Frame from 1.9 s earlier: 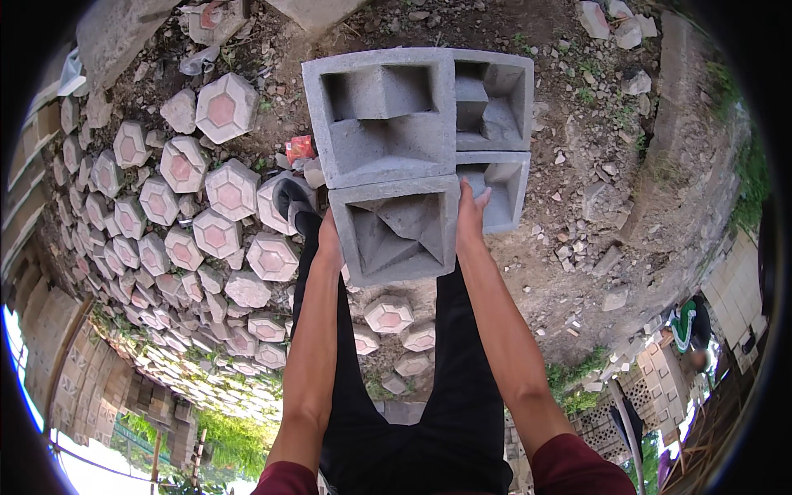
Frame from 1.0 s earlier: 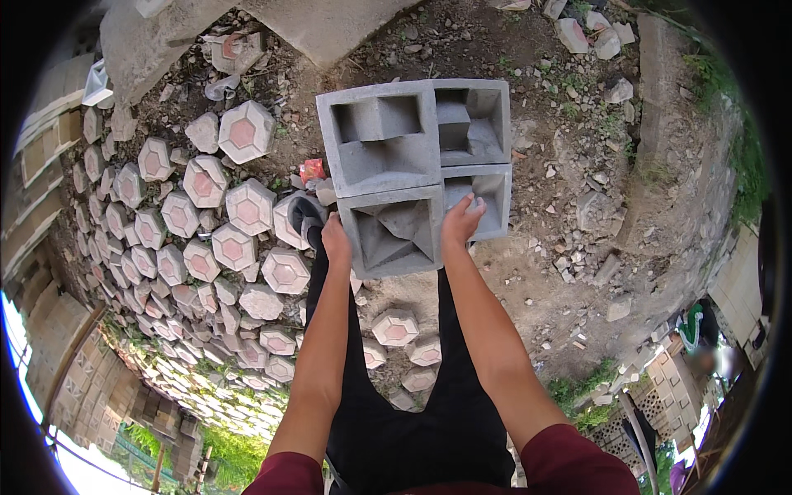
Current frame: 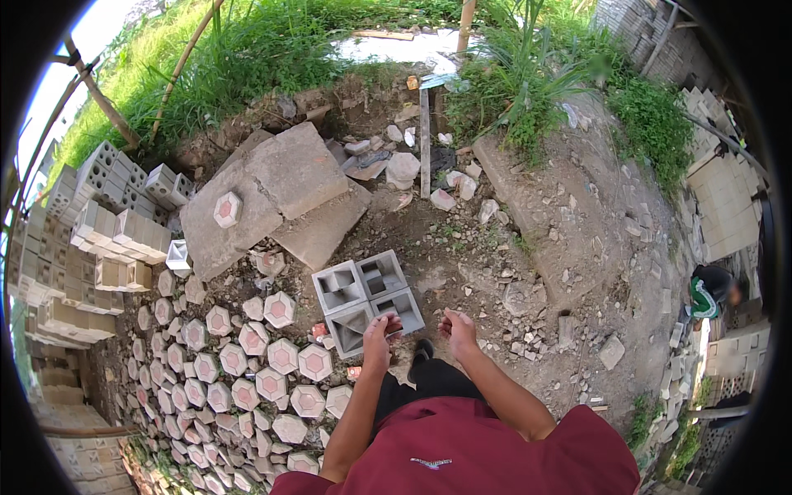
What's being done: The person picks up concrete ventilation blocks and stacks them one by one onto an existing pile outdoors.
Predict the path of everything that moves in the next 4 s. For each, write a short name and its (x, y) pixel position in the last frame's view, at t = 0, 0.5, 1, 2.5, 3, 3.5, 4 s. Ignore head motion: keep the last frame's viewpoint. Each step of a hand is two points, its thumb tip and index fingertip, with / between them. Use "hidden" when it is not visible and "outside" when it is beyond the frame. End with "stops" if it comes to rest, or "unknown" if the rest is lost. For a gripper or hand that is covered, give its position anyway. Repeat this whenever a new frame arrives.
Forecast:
left hand: (383, 320)/(391, 316) (407, 355)/(413, 358) (556, 377)/(553, 382) (596, 492)/(589, 493) outside outside outside
right hand: (449, 309)/(448, 314) (492, 395)/(485, 397) (559, 435)/(551, 434) outside outside outside outside

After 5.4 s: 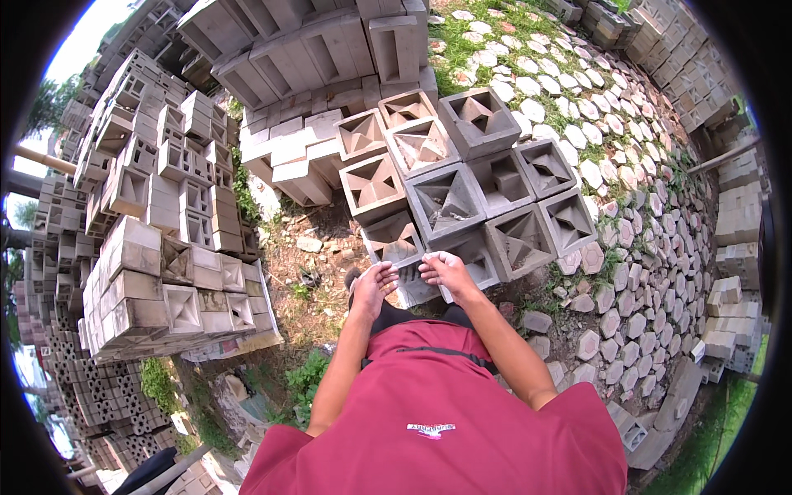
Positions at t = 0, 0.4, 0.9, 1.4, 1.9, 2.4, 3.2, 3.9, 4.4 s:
gray concrete ventilation block with curved insert: (394, 240) (394, 240) (394, 240) (394, 240) (394, 240) (394, 240) (394, 248) (363, 283) (332, 294)
left hand: (376, 264)/(388, 265) (345, 214)/(355, 220) (346, 210)/(354, 218) (350, 245)/(357, 253) (367, 231)/(371, 238) (374, 243)/(372, 252) (372, 243)/(372, 240) (344, 243)/(352, 250) (352, 245)/(361, 265)
right hand: (426, 256)/(422, 262) (387, 228)/(382, 232) (384, 251)/(382, 254) (380, 271)/(381, 274) (387, 271)/(386, 274) (399, 263)/(409, 275) (409, 262)/(422, 273) (378, 302)/(391, 308) (350, 352)/(372, 354)

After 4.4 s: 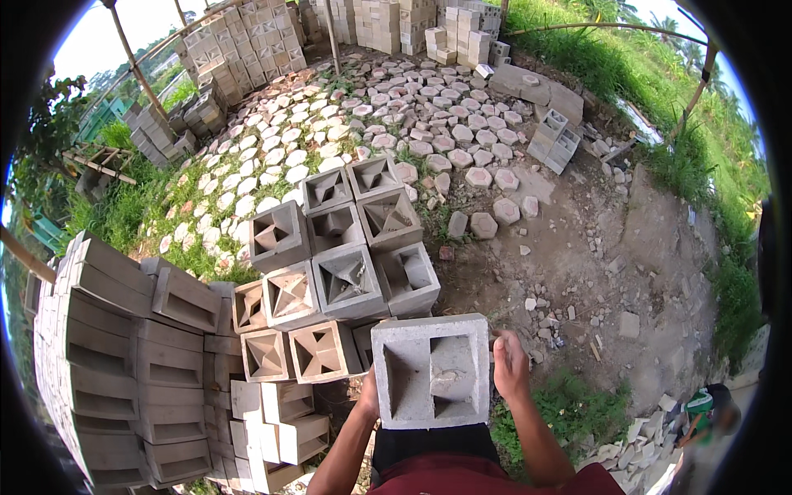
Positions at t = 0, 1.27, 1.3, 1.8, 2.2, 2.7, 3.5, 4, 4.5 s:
gray concrete ventilation block with curved insert: (431, 372) (595, 325) (598, 319) (614, 229) (623, 197) (641, 188) (646, 158) (636, 137) (628, 122)
left hand: (381, 360)/(401, 357) (563, 292)/(563, 302) (567, 286)/(567, 296) (587, 208)/(590, 222) (594, 180)/(597, 194) (617, 175)/(619, 185) (632, 149)/(633, 158) (622, 130)/(623, 138) (612, 122)/(614, 127)
right hand: (489, 346)/(490, 333) (618, 338)/(601, 327) (621, 334)/(602, 324) (634, 258)/(620, 252) (644, 218)/(630, 212) (652, 199)/(640, 197) (657, 176)/(650, 174) (646, 147)/(638, 149) (632, 124)/(625, 127)

